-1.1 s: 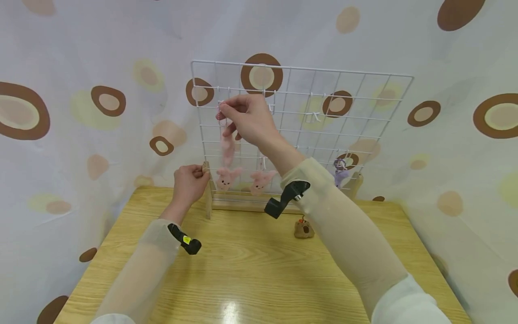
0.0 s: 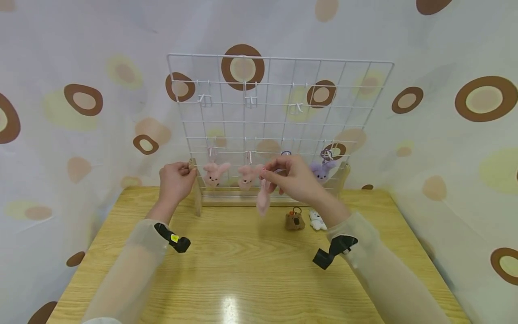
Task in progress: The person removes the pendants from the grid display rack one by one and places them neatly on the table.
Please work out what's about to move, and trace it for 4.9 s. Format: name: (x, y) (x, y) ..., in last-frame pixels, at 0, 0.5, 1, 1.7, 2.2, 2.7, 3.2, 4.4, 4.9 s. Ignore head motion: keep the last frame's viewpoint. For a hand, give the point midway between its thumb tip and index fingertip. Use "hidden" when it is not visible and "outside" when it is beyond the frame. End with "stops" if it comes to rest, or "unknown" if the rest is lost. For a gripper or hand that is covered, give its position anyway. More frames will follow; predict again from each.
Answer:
pink plush bunny keychain: (263, 199) (269, 210) (273, 221) (277, 230) (276, 218) (278, 223) (284, 234) (282, 218) (284, 226)
right hand: (267, 174) (274, 190) (279, 201) (282, 206) (282, 200) (285, 203) (287, 212) (289, 202) (293, 203)

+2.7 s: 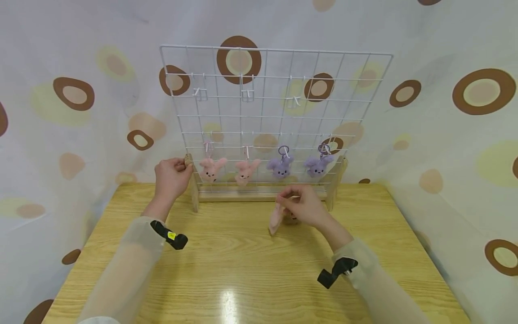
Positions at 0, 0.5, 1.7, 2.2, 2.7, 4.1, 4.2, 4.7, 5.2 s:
pink plush bunny keychain: (276, 219) (282, 230) (279, 214) (282, 221) (268, 216) stops
right hand: (283, 198) (285, 207) (287, 197) (291, 198) (291, 202) (304, 176) (311, 171) (332, 152) (328, 151)

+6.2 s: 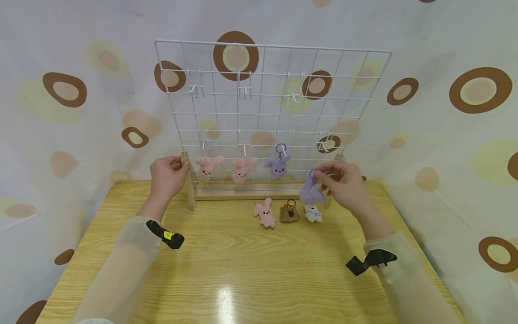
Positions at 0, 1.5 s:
purple plush bunny keychain: (311, 192) (250, 224)
right hand: (318, 173) (253, 208)

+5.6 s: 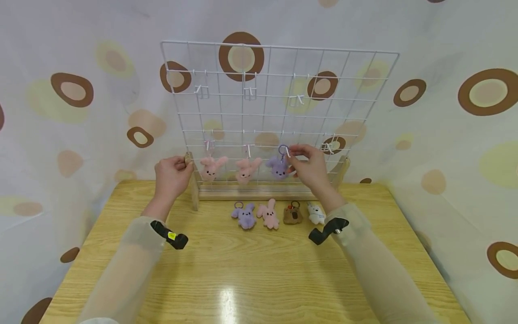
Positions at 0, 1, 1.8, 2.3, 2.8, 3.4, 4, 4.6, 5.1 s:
purple plush bunny keychain: (280, 167) (286, 178) (275, 200) (247, 221) (224, 230) (210, 229) (216, 224) stops
right hand: (291, 153) (296, 157) (282, 181) (253, 200) (230, 211) (217, 208) (222, 199) (229, 194) (255, 165)

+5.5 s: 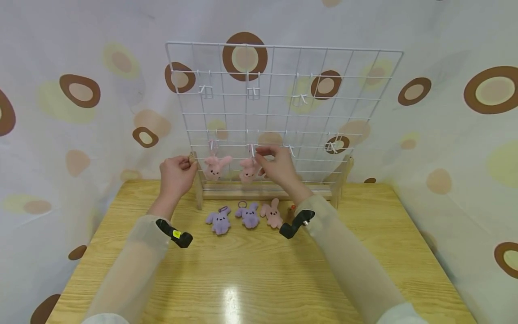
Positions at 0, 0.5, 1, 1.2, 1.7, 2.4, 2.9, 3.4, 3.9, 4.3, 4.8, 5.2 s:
pink plush bunny keychain: (250, 170) (249, 172) (252, 175) (252, 179) (262, 197) (285, 209) (305, 219) (328, 233) (337, 245) (330, 249) (327, 246) (324, 246)
right hand: (261, 153) (258, 152) (261, 152) (261, 155) (268, 168) (294, 186) (315, 198) (337, 211) (346, 223) (337, 223) (327, 220) (321, 220)

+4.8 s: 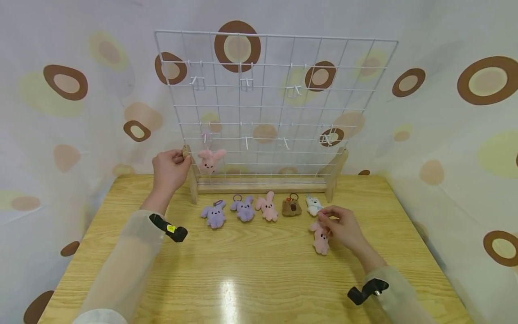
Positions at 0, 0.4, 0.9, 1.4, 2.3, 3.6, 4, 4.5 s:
right hand: (322, 213) (316, 213) (311, 209) (291, 193) (244, 168) (214, 144) stops

